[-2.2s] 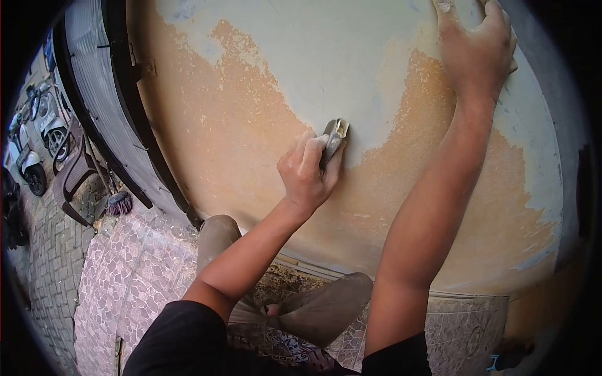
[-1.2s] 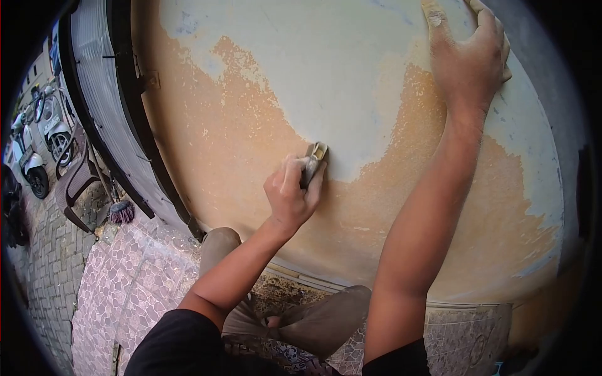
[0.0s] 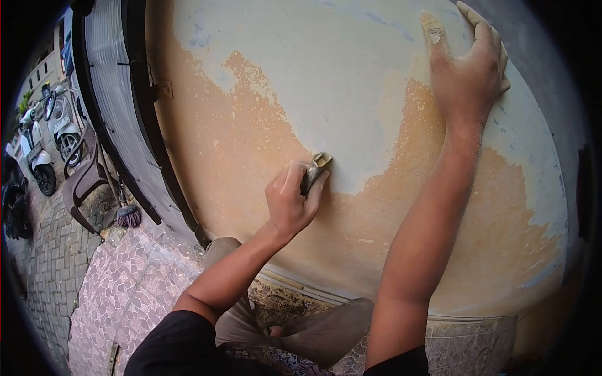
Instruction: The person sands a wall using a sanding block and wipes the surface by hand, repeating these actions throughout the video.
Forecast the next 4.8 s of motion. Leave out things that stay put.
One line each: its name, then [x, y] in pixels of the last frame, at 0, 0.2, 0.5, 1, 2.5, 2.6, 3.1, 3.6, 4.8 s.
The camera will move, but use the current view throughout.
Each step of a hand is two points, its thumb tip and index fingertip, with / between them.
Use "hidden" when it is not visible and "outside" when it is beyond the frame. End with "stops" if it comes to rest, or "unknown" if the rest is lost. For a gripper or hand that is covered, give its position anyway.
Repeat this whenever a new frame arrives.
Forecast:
sanding block wrapped in dark sandpaper: [316, 171] [278, 114] [254, 115] [267, 100] [265, 121] [256, 102] [276, 136] [275, 190] [304, 291]
left hand: [321, 173]/[308, 175] [294, 110]/[277, 123] [270, 109]/[255, 123] [281, 94]/[264, 111] [278, 123]/[266, 110] [266, 103]/[253, 91] [279, 137]/[271, 132] [288, 197]/[281, 197] [413, 186]/[483, 106]
right hand: [438, 30]/[467, 16] [425, 23]/[458, 4] [426, 17]/[460, 4] [428, 22]/[458, 7] [428, 22]/[461, 8] [429, 23]/[461, 8] [430, 19]/[462, 9] [427, 24]/[466, 10] [312, 280]/[292, 281]

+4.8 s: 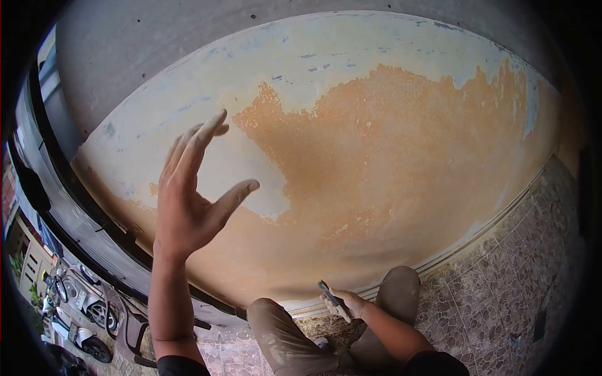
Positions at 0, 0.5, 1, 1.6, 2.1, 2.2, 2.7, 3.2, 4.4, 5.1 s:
sanding block wrapped in dark sandpaper: [333, 300] [331, 307] [331, 303] [338, 297] [367, 275] [388, 254] [370, 276] [376, 182] [254, 66] [289, 130]
left hand: [254, 187]/[227, 111] [322, 135]/[309, 76] [302, 122]/[309, 58] [277, 95]/[275, 30] [264, 70]/[250, 20] [259, 70]/[244, 24] [242, 70]/[220, 27] [223, 63]/[200, 41] [212, 62]/[197, 47] [203, 60]/[195, 49]
right hand: [331, 287]/[319, 299] [324, 299]/[322, 307] [325, 295]/[324, 303] [333, 286]/[329, 288] [379, 253]/[365, 256] [404, 232]/[386, 229] [380, 254]/[362, 248] [378, 152]/[354, 142] [250, 70]/[245, 29] [287, 127]/[285, 93]

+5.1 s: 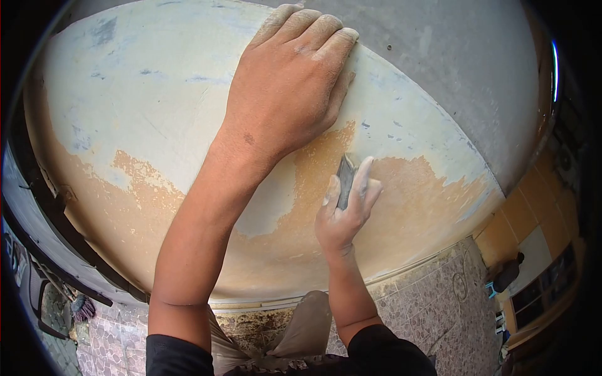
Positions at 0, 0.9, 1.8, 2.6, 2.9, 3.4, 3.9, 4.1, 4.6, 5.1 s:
sanding block wrapped in dark sandpaper: [346, 182] [378, 107] [371, 110] [346, 182] [380, 98] [369, 113] [373, 104] [352, 165] [363, 138] [367, 119]
left hand: [351, 60]/[346, 32] [350, 59]/[348, 32] [346, 61]/[346, 31] [349, 60]/[346, 32] [349, 59]/[347, 30] [341, 60]/[350, 35] [343, 63]/[346, 30] [327, 57]/[320, 16] [324, 53]/[319, 18] [328, 56]/[327, 22]
right hand: [338, 173]/[371, 151] [364, 105]/[409, 72] [356, 113]/[397, 77] [337, 171]/[377, 149] [365, 102]/[409, 66] [356, 111]/[400, 73] [359, 108]/[405, 72] [342, 162]/[383, 140] [348, 136]/[402, 110] [349, 119]/[406, 88]

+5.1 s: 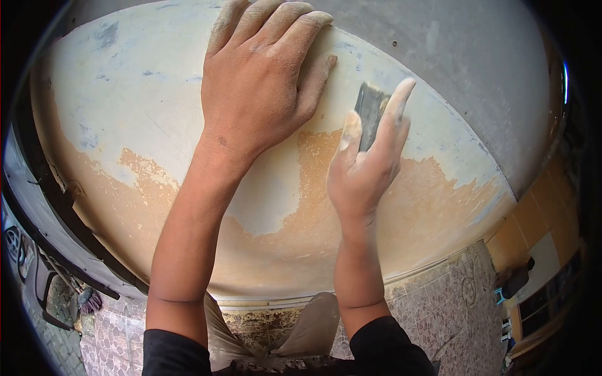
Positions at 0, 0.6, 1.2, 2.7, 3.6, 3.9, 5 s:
sanding block wrapped in dark sandpaper: [372, 117] [344, 183] [342, 200] [346, 209] [381, 157] [358, 179] [380, 131]
right hand: [353, 117]/[411, 84] [332, 178]/[378, 155] [331, 194]/[374, 175] [336, 202]/[370, 185] [370, 152]/[418, 133] [346, 174]/[392, 154] [366, 127]/[417, 100]

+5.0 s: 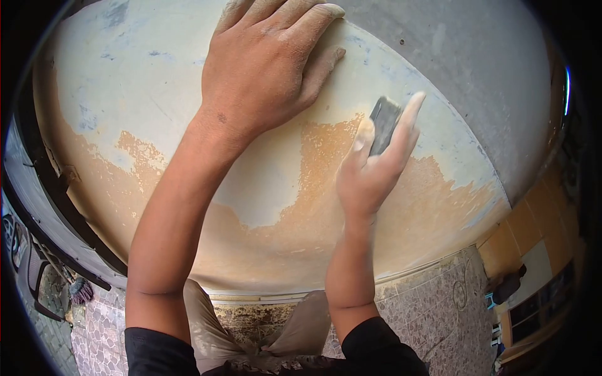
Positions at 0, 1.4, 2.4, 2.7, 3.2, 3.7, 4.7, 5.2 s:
sanding block wrapped in dark sandpaper: [384, 126] [346, 158] [357, 140] [368, 134] [348, 127] [322, 139] [278, 185] [304, 201]
left hand: [334, 43]/[334, 4] [313, 30]/outside [302, 27]/outside [300, 28]/outside [299, 26]/outside [292, 22]/outside [273, 24]/outside [284, 18]/outside
right hand: [370, 121]/[422, 98] [331, 156]/[384, 130] [342, 135]/[404, 110] [353, 134]/[413, 111] [335, 129]/[390, 93] [308, 147]/[359, 111] [270, 187]/[291, 151] [296, 195]/[335, 173]

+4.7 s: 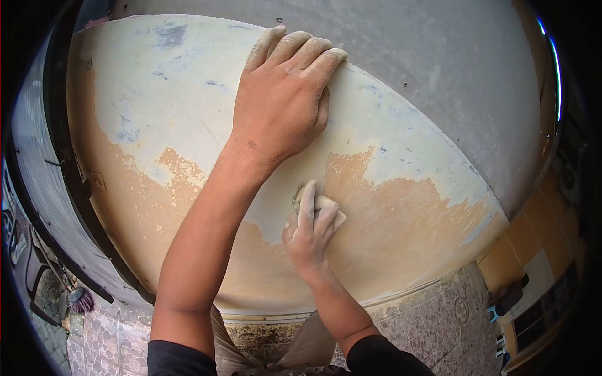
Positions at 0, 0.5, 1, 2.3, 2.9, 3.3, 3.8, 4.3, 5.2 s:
sanding block wrapped in dark sandpaper: [306, 204] [323, 219] [323, 216] [264, 329] [259, 334] stops
left hand: [314, 74]/[341, 54] [321, 70]/[340, 54] [328, 74]/[340, 54] [356, 158]/[362, 119] [344, 247]/[367, 223] [334, 198]/[348, 151] [341, 227]/[355, 186] [271, 266]/[284, 245] [287, 263]/[292, 231]
right hand: [296, 206]/[319, 176] [315, 215]/[350, 195] [313, 217]/[343, 195] [259, 329]/[263, 316] [255, 335]/[258, 322] stops

